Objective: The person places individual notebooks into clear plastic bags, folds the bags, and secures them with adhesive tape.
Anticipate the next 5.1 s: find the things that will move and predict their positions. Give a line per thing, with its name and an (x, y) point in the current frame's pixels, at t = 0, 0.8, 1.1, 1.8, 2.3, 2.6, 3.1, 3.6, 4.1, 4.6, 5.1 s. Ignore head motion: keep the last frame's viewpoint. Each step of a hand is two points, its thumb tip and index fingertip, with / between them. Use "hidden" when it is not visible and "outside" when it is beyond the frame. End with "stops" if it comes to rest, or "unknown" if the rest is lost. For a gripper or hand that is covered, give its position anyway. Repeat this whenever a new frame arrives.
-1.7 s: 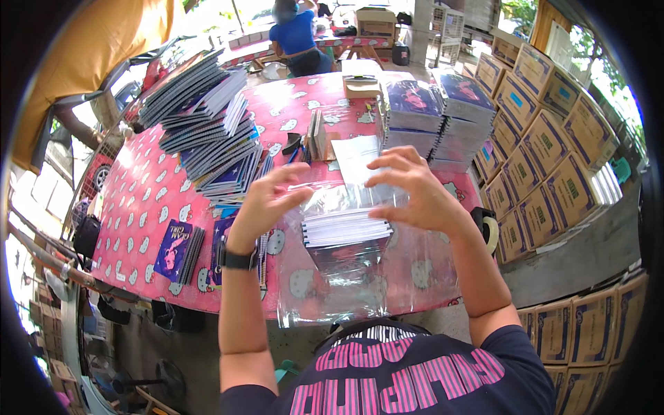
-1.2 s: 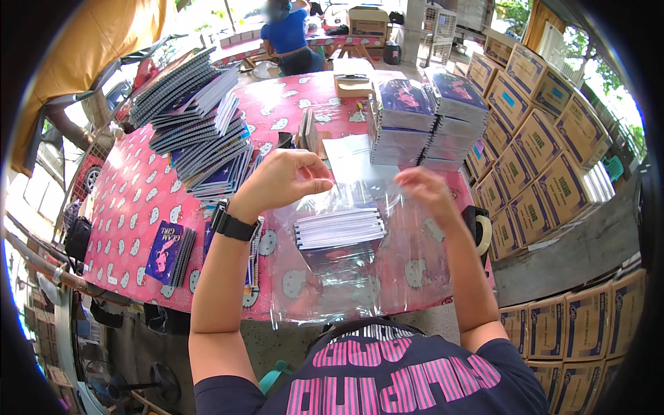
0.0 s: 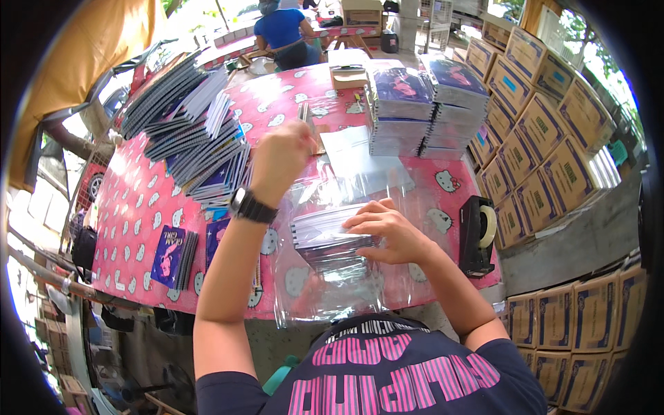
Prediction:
stack of Glam Girl spiral notebooks: (334, 237) (329, 237) (329, 239) (352, 234) (356, 237) (349, 238) (342, 235) (339, 233) (339, 235) (335, 239) (333, 239)
clear plastic wrapping sheet: (334, 213) (324, 225) (328, 236) (350, 234) (352, 236) (347, 237) (342, 229) (331, 203) (326, 201) (334, 229) (331, 232)
left hand: (314, 145)/(307, 137) (288, 250)/(279, 232) (321, 284)/(310, 236) (326, 290)/(339, 244) (323, 286)/(335, 239) (325, 287)/(335, 240) (327, 290)/(345, 238) (320, 216)/(308, 193) (307, 196)/(294, 166) (321, 239)/(323, 221) (327, 240)/(320, 229)
right hand: (362, 255)/(350, 237) (374, 265)/(336, 246) (377, 272)/(336, 252) (491, 241)/(491, 237) (489, 272)/(489, 275) (460, 274)/(457, 277) (336, 230)/(357, 215) (349, 203)/(352, 182) (336, 191)/(337, 179) (353, 242)/(347, 225) (344, 232)/(341, 220)

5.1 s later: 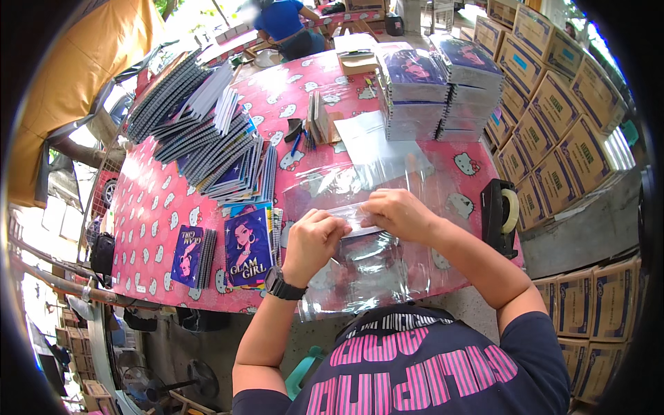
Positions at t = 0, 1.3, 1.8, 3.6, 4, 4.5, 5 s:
stack of Glam Girl spiral notebooks: (355, 230) (356, 222) (361, 223) (396, 101) (411, 48) (403, 62) (414, 61)
clear plastic wrapping sheet: (353, 222) (357, 228) (361, 226) (395, 102) (410, 49) (403, 63) (414, 61)
left hand: (349, 231)/(342, 220) (360, 261)/(330, 233) (356, 259)/(335, 235) (377, 107)/(375, 100) (399, 45)/(388, 37) (395, 71)/(385, 69) (239, 238)/(221, 238)
right hand: (366, 222)/(363, 210) (377, 243)/(382, 238) (511, 241)/(512, 244) (483, 98)/(481, 87) (496, 70)/(507, 78) (489, 67)/(492, 67) (291, 227)/(291, 225)

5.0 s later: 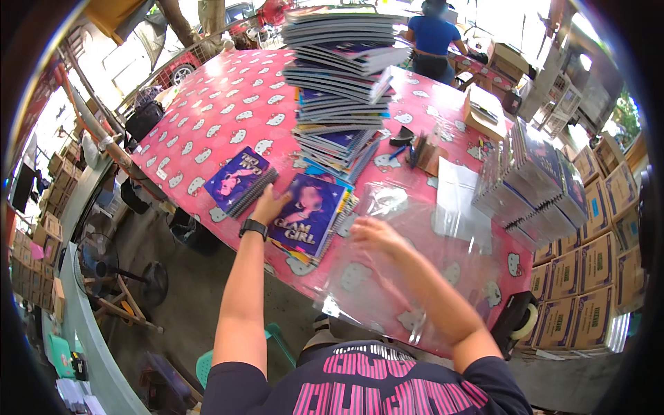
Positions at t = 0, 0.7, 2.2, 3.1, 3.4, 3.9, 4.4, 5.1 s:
stack of Glam Girl spiral notebooks: (309, 216) (299, 220) (424, 275) (421, 299) (439, 256) (424, 270) (416, 261) (413, 259)
clear plastic wrapping sheet: (405, 265) (405, 265) (405, 265) (405, 265) (405, 265) (405, 265) (409, 275) (413, 279)
left hand: (305, 194)/(284, 181) (286, 220)/(289, 209) (397, 286)/(399, 242) (407, 294)/(425, 273) (403, 265)/(401, 215) (402, 287)/(399, 257) (411, 255)/(401, 255) (395, 238)/(386, 247)
right hand: (368, 222)/(365, 219) (305, 222)/(325, 218) (433, 305)/(469, 264) (459, 292)/(443, 287) (451, 294)/(467, 261) (431, 295)/(447, 271) (478, 280)/(479, 280) (473, 293)/(479, 286)

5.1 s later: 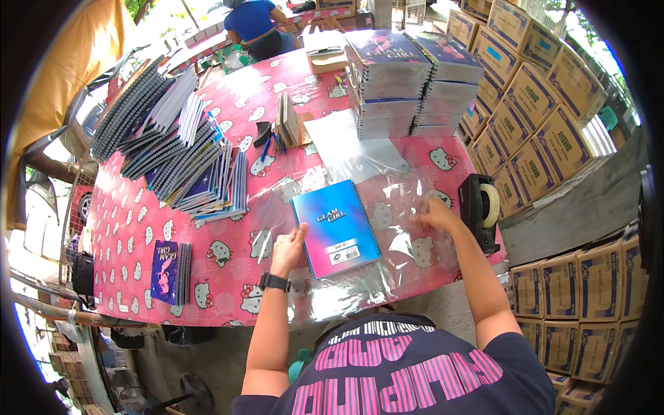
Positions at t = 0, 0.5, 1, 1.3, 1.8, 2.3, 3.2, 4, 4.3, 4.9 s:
clear plastic wrapping sheet: (358, 239) (335, 235) (334, 238) (330, 241) (336, 239) (332, 239) (328, 239) (323, 238) (327, 239) (335, 235)
left hand: (303, 228)/(306, 238) (322, 227)/(311, 223) (336, 255)/(307, 231) (341, 271)/(304, 246) (317, 252)/(308, 232) (301, 229)/(307, 225) (304, 234)/(309, 234) (292, 235)/(289, 237) (274, 251)/(257, 245) (335, 224)/(320, 216)
right hand: (414, 212)/(416, 201) (338, 250)/(335, 230) (366, 227)/(374, 210) (359, 235)/(376, 210) (364, 216)/(375, 201) (349, 220)/(362, 200) (350, 227)/(356, 192) (345, 237)/(342, 204) (344, 235)/(341, 204) (327, 219)/(332, 221)

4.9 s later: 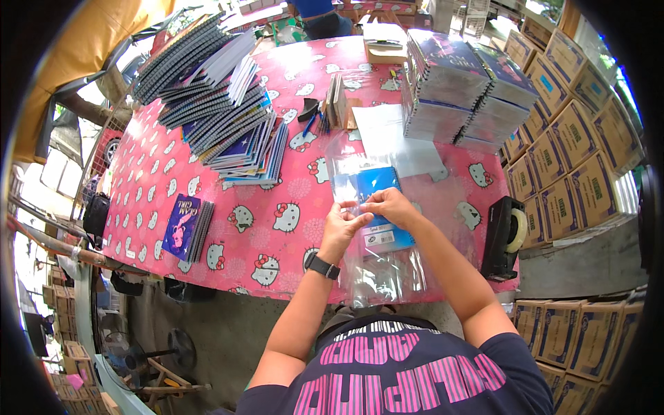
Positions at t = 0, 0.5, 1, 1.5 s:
left hand: (369, 213)/(354, 202) (298, 216)/(289, 201) (335, 186)/(329, 171) (325, 180)/(323, 176)

